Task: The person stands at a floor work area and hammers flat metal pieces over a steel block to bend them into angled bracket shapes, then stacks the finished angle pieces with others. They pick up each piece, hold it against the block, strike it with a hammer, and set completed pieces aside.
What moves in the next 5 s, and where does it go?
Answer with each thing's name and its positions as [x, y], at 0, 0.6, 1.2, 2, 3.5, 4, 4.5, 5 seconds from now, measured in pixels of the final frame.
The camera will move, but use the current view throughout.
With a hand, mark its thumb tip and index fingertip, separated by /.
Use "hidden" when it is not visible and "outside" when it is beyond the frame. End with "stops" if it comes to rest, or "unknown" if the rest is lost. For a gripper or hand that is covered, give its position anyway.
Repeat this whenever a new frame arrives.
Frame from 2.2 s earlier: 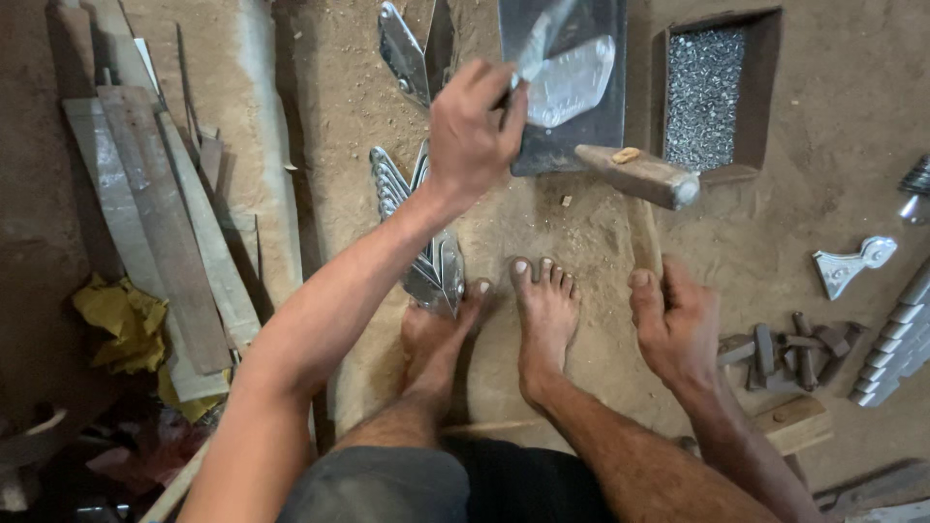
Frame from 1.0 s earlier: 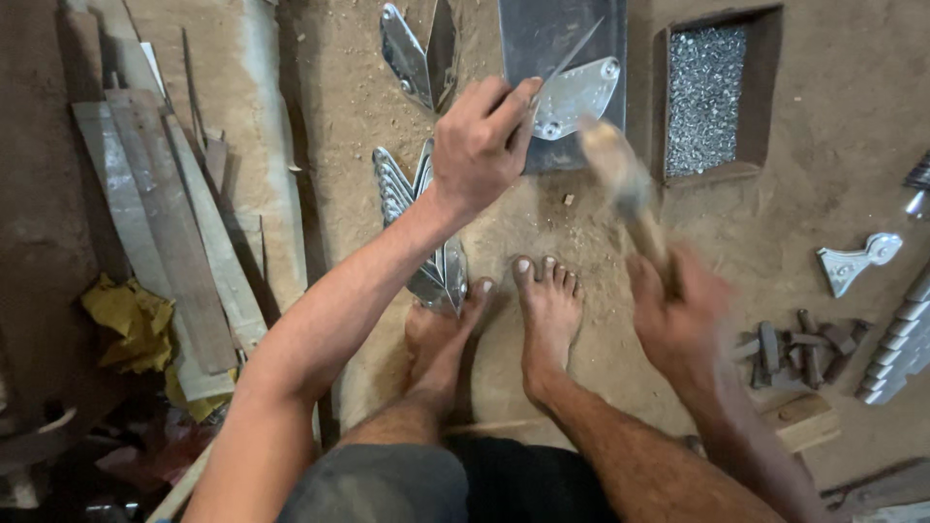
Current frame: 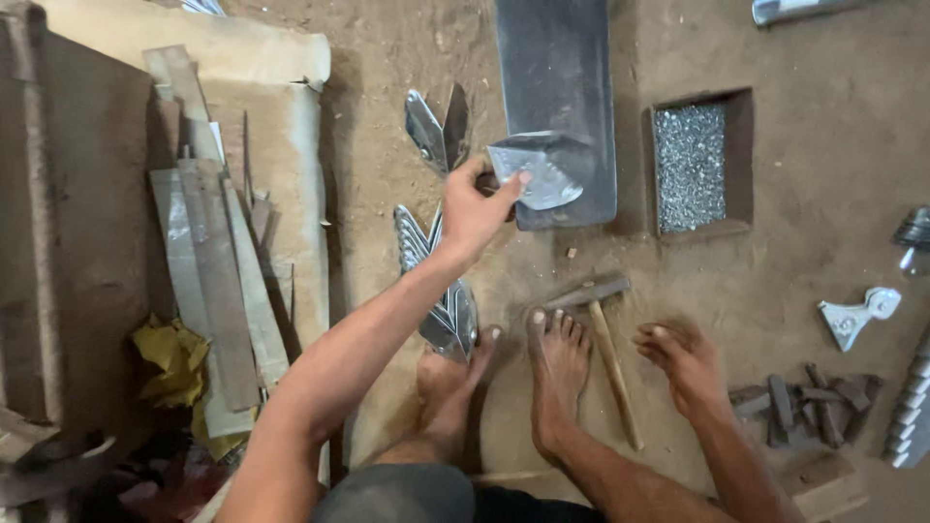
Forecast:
wooden-handled hammer: [603, 334] [603, 334] [607, 334] [667, 295] [602, 354] [602, 354] [602, 354] [634, 327]
shiny folded metal corner piece: [535, 169] [513, 152] [533, 168] [538, 172] [541, 162] [530, 172] [542, 170] [545, 185]
left hand: [533, 167]/[518, 165] [502, 150]/[502, 159] [518, 174]/[515, 175] [520, 175]/[511, 183] [513, 193]/[503, 193] [508, 173]/[498, 182] [516, 178]/[515, 183] [525, 189]/[510, 202]
right hand: [658, 326]/[656, 316] [570, 223]/[581, 193] [613, 381]/[629, 352] [651, 323]/[662, 329] [680, 211]/[687, 198] [687, 219]/[683, 212] [599, 294]/[611, 275] [644, 380]/[657, 358]

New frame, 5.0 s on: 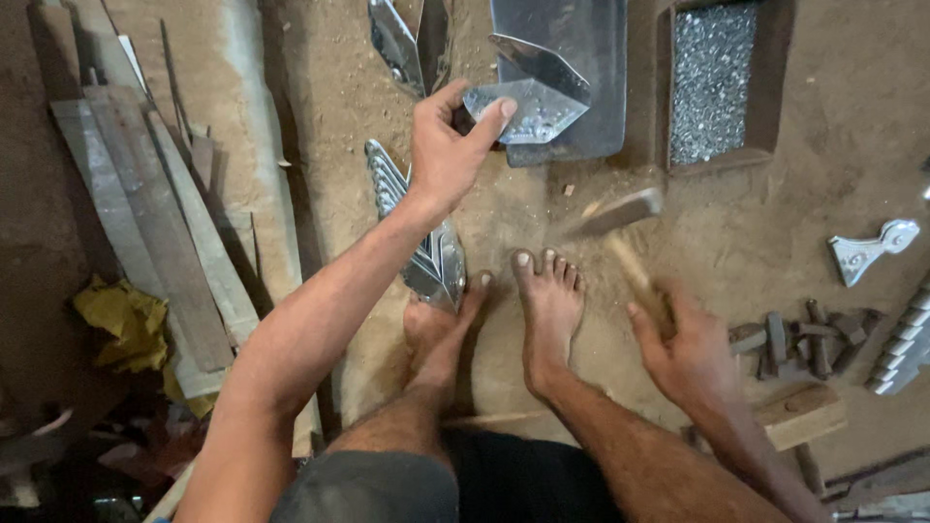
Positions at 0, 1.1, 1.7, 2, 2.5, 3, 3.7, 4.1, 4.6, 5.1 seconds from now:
wooden-handled hammer: [628, 259] [640, 206] [602, 181] [598, 293] [598, 293] [598, 293] [595, 283] [619, 271] [657, 204] [616, 177]
shiny folded metal corner piece: [532, 94] [530, 95] [527, 89] [524, 69] [432, 277] [432, 270] [432, 270] [432, 270] [432, 270] hidden
shiny folded metal corner piece: [411, 44] [411, 44] [411, 44] [411, 44] [411, 44] [408, 20] [559, 64] [567, 69] [573, 68] [576, 69]
left hand: [509, 101]/[493, 118] [509, 104]/[493, 120] [506, 99]/[492, 116] [520, 123]/[492, 98] [461, 193]/[441, 146] [441, 64]/outside [531, 73]/[522, 44] [536, 84]/[538, 37] [535, 94]/[548, 34] [538, 88]/[548, 35]
right hand: [635, 312]/[650, 290] [638, 261]/[652, 265] [609, 246]/[624, 249] [634, 314]/[630, 301] [619, 276]/[622, 269] [604, 218]/[606, 207] [598, 308]/[620, 295] [632, 323]/[644, 307] [642, 242]/[651, 238] [628, 236]/[652, 239]

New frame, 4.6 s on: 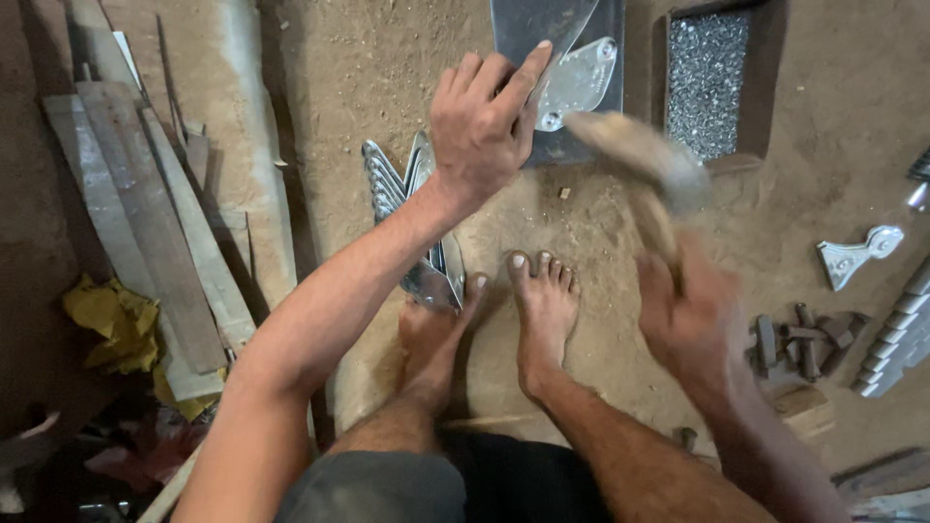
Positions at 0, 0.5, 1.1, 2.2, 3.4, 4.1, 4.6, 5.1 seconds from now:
wooden-handled hammer: [650, 208] [610, 181] [705, 277] [599, 292] [648, 209] [781, 364] [590, 302] [590, 302]
shiny folded metal corner piece: [570, 76] [573, 77] [575, 80] [492, 71] [521, 91] [523, 86] [548, 59] [530, 64]
left hand: [532, 100]/[546, 42] [536, 94]/[546, 43] [545, 82]/[557, 43] [485, 68]/[484, 72] [504, 99]/[497, 106] [506, 95]/[502, 100] [509, 98]/[472, 17] [504, 79]/[500, 87]
right hand: [635, 245]/[643, 241] [621, 239]/[644, 242] [637, 237]/[653, 226] [561, 144]/[566, 120] [643, 261]/[652, 265] [678, 273]/[692, 275] [631, 295]/[626, 296] [580, 163]/[586, 144]

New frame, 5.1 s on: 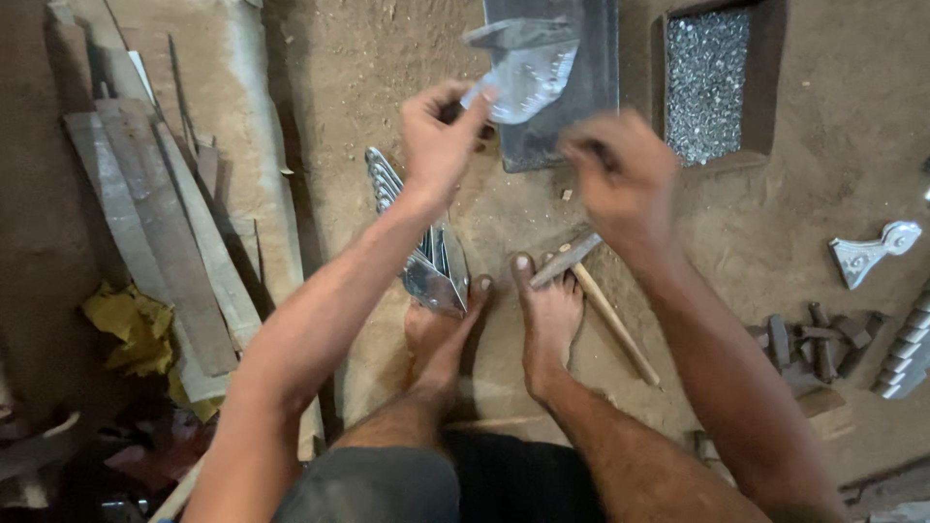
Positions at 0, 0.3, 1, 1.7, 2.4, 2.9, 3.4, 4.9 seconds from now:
wooden-handled hammer: [594, 296] [594, 296] [662, 220] [680, 242] [621, 273] [584, 285] [584, 284] [577, 279]
shiny folded metal corner piece: [526, 67] [516, 65] [531, 106] [531, 97] [522, 71] [451, 285] hidden hidden
stack of shiny metal corner pieces: [426, 241] [426, 241] [426, 241] [426, 241] [426, 241] [426, 241] [426, 241] [400, 193]
left hand: [501, 82]/[498, 90] [504, 84]/[497, 104] [505, 120]/[484, 136] [505, 114]/[490, 129] [505, 119]/[487, 92] [463, 239]/[437, 236] [470, 226]/[408, 187] [414, 130]/[416, 117]
right hand: [578, 161]/[583, 143] [600, 242]/[611, 221] [650, 270]/[659, 259] [655, 257]/[676, 252] [616, 293]/[636, 298] [587, 308]/[612, 300] [583, 301]/[605, 292] [576, 279]/[599, 265]

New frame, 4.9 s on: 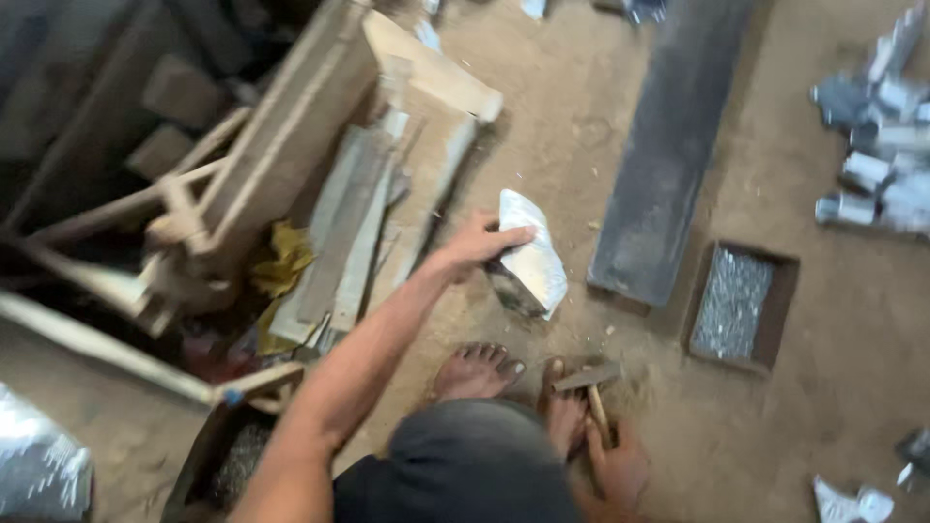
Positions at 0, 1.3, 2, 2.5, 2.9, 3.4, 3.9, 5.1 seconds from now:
wooden-handled hammer: [596, 404] hidden hidden hidden hidden [594, 374] [577, 395] [577, 395]
stack of shiny metal corner pieces: [527, 256] outside outside outside outside outside hidden hidden
stack of small metal angle brackets: hidden hidden hidden hidden hidden hidden outside [808, 299]
left hand: [538, 232]/[535, 228] outside outside [75, 477]/outside [45, 377]/outside [104, 295]/[21, 261] [591, 251]/[609, 229] [585, 279]/[610, 255]
right hand: [588, 414]/[610, 413] [521, 407]/[534, 392] [528, 403]/[540, 390] [535, 396]/[545, 383] [520, 399]/[531, 388] [571, 408]/[581, 400] [691, 311]/[727, 297] [797, 323]/[811, 277]

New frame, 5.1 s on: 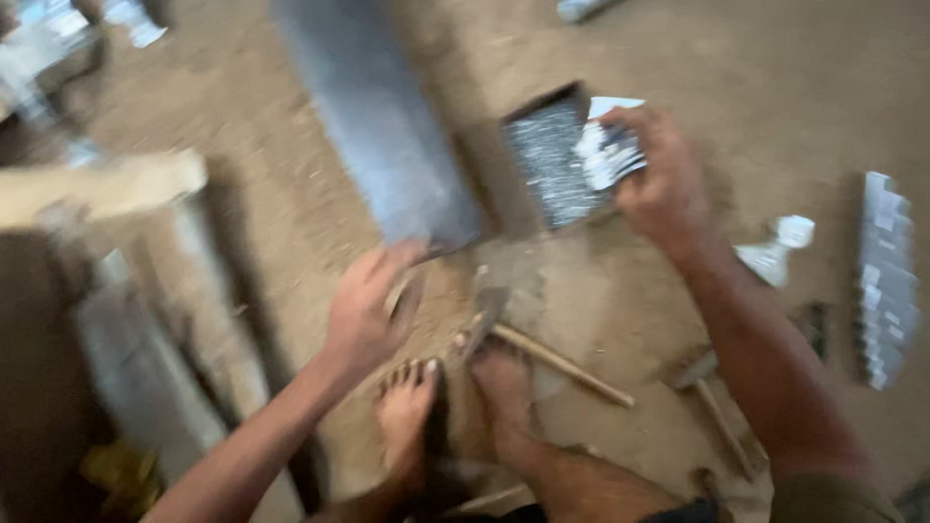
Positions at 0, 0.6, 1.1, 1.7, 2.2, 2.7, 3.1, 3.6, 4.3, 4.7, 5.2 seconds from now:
stack of small metal angle brackets: [610, 151] [384, 195] [378, 230] [378, 233] [379, 235] [371, 233] [372, 245] [319, 257] [262, 264] stops
left hand: [416, 286]/[415, 249] [391, 211]/[372, 160] [415, 246]/[388, 198] [410, 252]/[382, 210] [406, 249]/[380, 212] [405, 248]/[371, 208] [405, 260]/[378, 222] [338, 259]/[326, 241] [314, 290]/[275, 250] [352, 271]/[327, 225] [358, 241]/[335, 206]
right hand: [629, 167]/[603, 120] [439, 203]/[421, 151] [426, 220]/[413, 186] [428, 234]/[414, 197] [432, 241]/[421, 200] [426, 243]/[414, 200] [435, 249]/[422, 211] [429, 222]/[426, 170] [408, 148]/[356, 103] [427, 192]/[413, 127] [384, 131]/[351, 124]

